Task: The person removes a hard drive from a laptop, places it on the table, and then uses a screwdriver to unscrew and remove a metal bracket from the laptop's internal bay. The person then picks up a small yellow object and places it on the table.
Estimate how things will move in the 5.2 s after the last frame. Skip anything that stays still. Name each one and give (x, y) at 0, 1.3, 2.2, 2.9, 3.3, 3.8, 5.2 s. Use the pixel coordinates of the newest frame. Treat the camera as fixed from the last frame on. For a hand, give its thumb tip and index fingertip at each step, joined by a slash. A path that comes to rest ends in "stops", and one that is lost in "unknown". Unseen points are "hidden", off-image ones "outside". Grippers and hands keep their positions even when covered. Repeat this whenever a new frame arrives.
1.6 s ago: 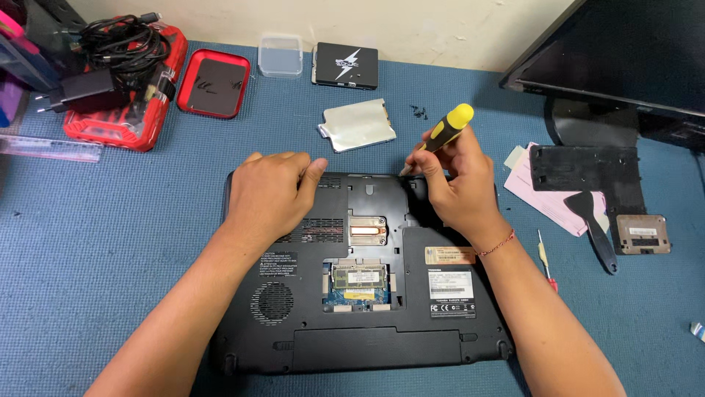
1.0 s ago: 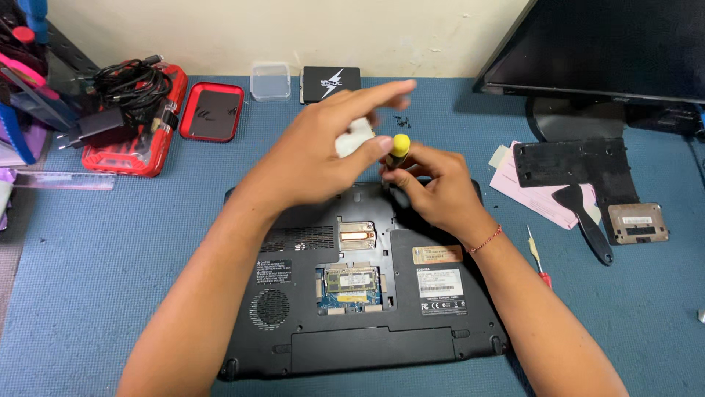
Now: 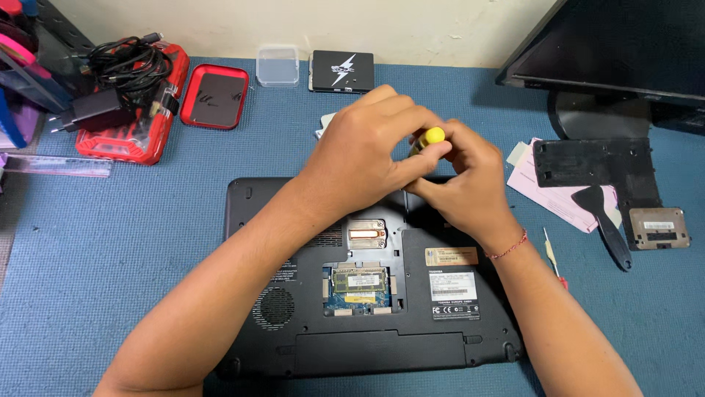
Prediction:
yellow and black screwdriver: (427, 143) (423, 148) (418, 141) (416, 144) (414, 135) (423, 149) (417, 132)
left hand: (443, 142)/(433, 137) (453, 165)/(418, 142) (419, 121)/(448, 117) (454, 172)/(413, 125) (412, 128)/(433, 92) (453, 167)/(440, 118) (413, 131)/(422, 92)
right hand: (402, 167)/(419, 150) (389, 180)/(415, 131) (418, 155)/(407, 143) (408, 160)/(417, 134) (413, 158)/(417, 122) (393, 171)/(403, 158) (412, 158)/(414, 110)

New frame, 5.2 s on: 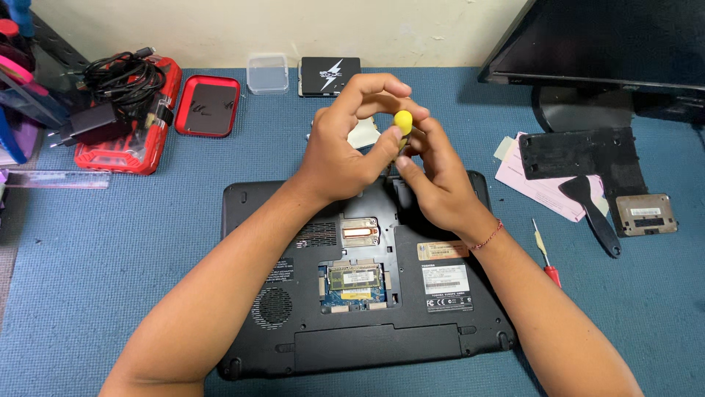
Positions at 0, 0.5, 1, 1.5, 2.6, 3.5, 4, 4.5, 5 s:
yellow and black screwdriver: (401, 131) (402, 128) (441, 112) (416, 124) (412, 138) (403, 143) (409, 139) (416, 135) (501, 113)
left hand: (396, 130)/(401, 93) (411, 124)/(409, 92) (378, 158)/(388, 156) (367, 167)/(377, 170) (420, 134)/(435, 110) (429, 151)/(424, 110) (404, 139)/(421, 81) (396, 120)/(405, 84) (386, 136)/(390, 138)
right hand: (399, 156)/(399, 111) (388, 162)/(402, 119) (422, 132)/(437, 98) (402, 147)/(410, 111) (391, 167)/(394, 132) (380, 171)/(394, 150) (402, 157)/(390, 157) (404, 151)/(397, 147) (483, 112)/(489, 99)

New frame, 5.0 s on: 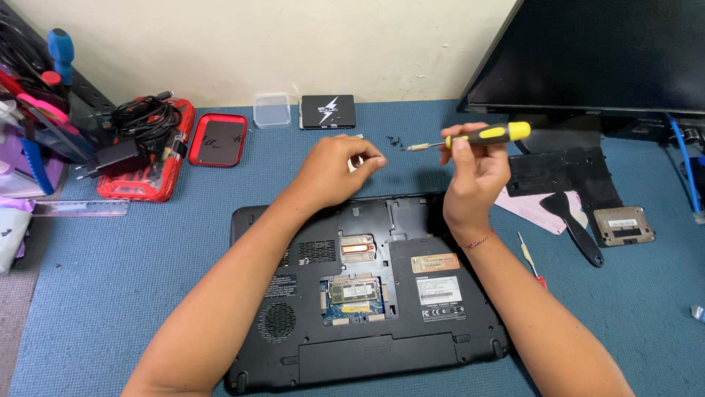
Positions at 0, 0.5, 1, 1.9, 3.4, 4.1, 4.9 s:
yellow and black screwdriver: (476, 138) (474, 146) (490, 144) (461, 148) (469, 278) (494, 297) (455, 310)
left hand: (378, 161)/(382, 163) (379, 157)/(387, 149) (397, 146)/(402, 139) (354, 201)/(358, 191) (309, 247)/(310, 245) (304, 368)/(290, 260) (297, 366)/(291, 256)
right hand: (460, 138)/(465, 127) (453, 145)/(469, 140) (468, 142)/(486, 137) (435, 157)/(458, 133) (477, 271)/(466, 268) (455, 320)/(489, 295) (421, 340)/(450, 306)

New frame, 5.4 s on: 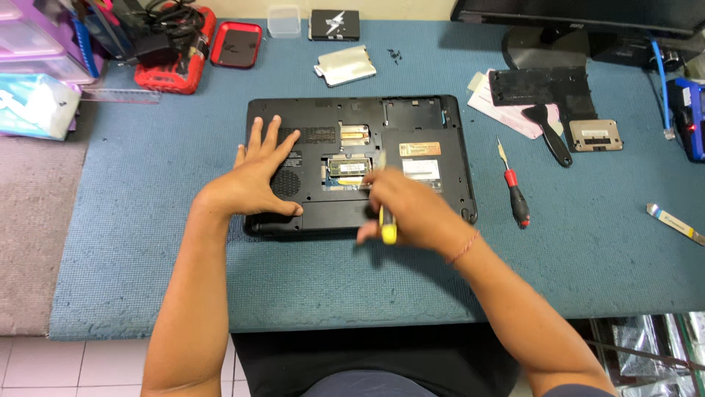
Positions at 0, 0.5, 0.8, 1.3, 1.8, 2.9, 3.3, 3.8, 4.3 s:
yellow and black screwdriver: (387, 214) (358, 257) (361, 266) (360, 285) (413, 264) (582, 181) (588, 185) (576, 190) (582, 177)
black laptop battery: (361, 215) (364, 214) (365, 226) (365, 230) (365, 232) (530, 150) (548, 154) (541, 172) (543, 169)
left hand: (299, 217)/(297, 134) (301, 216)/(297, 132) (302, 214)/(297, 134) (309, 182)/(295, 129) (337, 261)/(343, 220) (491, 144)/(532, 123) (506, 137)/(541, 127) (506, 139)/(551, 131) (467, 127)/(489, 95)
right hand: (359, 238)/(379, 210) (342, 234)/(356, 235) (347, 242)/(357, 246) (342, 259)/(354, 264) (392, 244)/(412, 246) (547, 171)/(583, 175) (556, 188)/(591, 187) (546, 184)/(580, 189) (576, 164)/(583, 169)

